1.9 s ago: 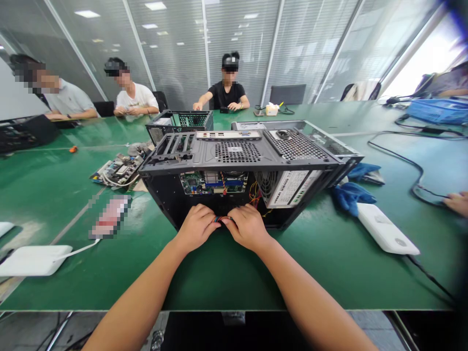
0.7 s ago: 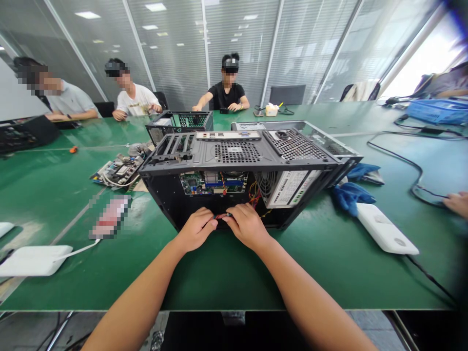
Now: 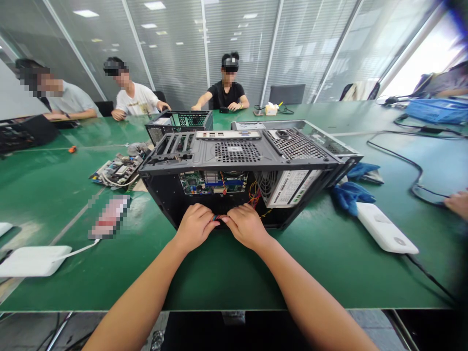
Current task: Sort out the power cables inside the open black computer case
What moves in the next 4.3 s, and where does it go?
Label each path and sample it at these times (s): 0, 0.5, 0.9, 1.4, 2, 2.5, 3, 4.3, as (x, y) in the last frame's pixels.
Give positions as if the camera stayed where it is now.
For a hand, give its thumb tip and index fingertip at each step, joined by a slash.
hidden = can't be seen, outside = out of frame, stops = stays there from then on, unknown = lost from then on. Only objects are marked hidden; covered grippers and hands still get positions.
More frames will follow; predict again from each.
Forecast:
multicolored power cable bundle: (219, 218) (220, 217) (219, 218) (220, 218) (219, 220) (214, 228) (214, 231) (213, 231)
left hand: (219, 222)/(213, 223) (218, 220)/(215, 231) (219, 221)/(216, 223) (219, 220)/(215, 232) (220, 223)/(213, 231) (215, 220)/(218, 236) (215, 231)/(217, 243) (215, 232)/(209, 243)
right hand: (223, 217)/(231, 224) (226, 216)/(228, 219) (224, 217)/(230, 223) (223, 217)/(228, 221) (223, 218)/(228, 223) (222, 221)/(222, 221) stops

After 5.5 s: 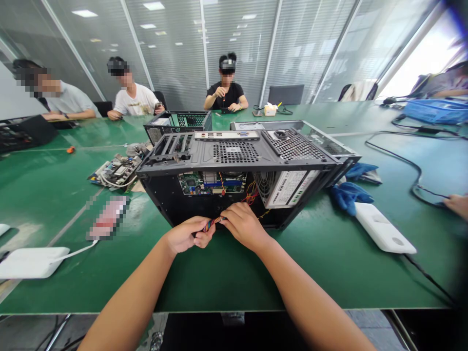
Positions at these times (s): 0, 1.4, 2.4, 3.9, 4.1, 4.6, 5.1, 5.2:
multicolored power cable bundle: (213, 223) (218, 218) (218, 216) stops
left hand: (209, 222)/(209, 235) (215, 220)/(211, 232) (215, 218)/(214, 229) stops

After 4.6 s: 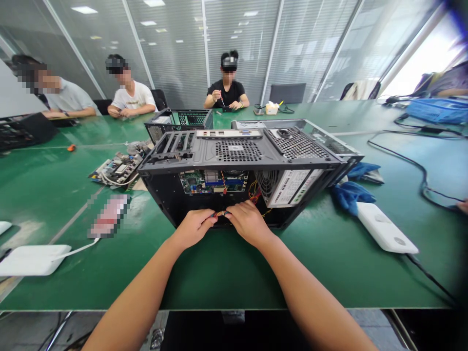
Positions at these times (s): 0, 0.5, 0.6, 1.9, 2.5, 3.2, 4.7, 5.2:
left hand: (216, 219)/(213, 226) (217, 218)/(214, 227) (217, 218)/(215, 226) (217, 218)/(214, 225) (215, 218)/(214, 221) (216, 218)/(215, 216) stops

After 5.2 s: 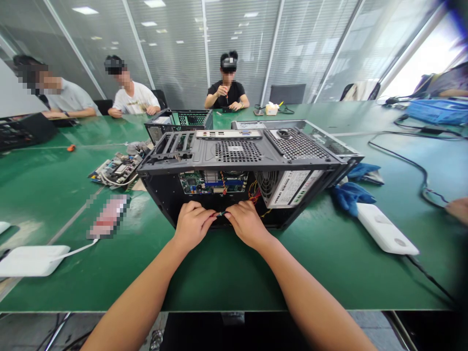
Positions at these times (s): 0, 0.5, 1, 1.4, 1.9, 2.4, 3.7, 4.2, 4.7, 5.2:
multicolored power cable bundle: (220, 214) (220, 213) (220, 213) (218, 217) (214, 225) (219, 217) (219, 214) stops
left hand: (215, 217)/(215, 213) (213, 216)/(213, 213) (214, 217)/(213, 215) (215, 218)/(213, 221) (218, 224)/(219, 229) (218, 222)/(212, 229) (215, 218)/(213, 216) (215, 217)/(213, 214) (213, 217)/(213, 217) (214, 216)/(212, 214)

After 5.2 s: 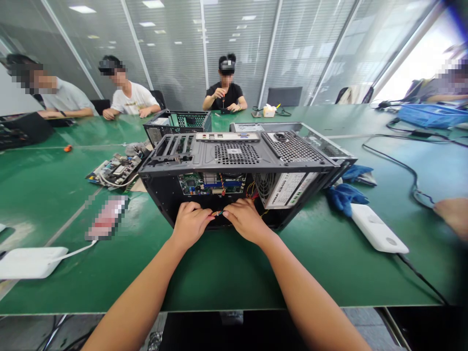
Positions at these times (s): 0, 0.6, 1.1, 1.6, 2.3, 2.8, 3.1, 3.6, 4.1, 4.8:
multicolored power cable bundle: (218, 214) (218, 211) (219, 213) (215, 222) (213, 228) (222, 217) (222, 216) stops
left hand: (213, 217)/(211, 214) (211, 215)/(212, 219) (214, 218)/(213, 219) (218, 219)/(219, 228) (223, 216)/(224, 233) (222, 220)/(216, 231) (221, 220)/(215, 227) stops

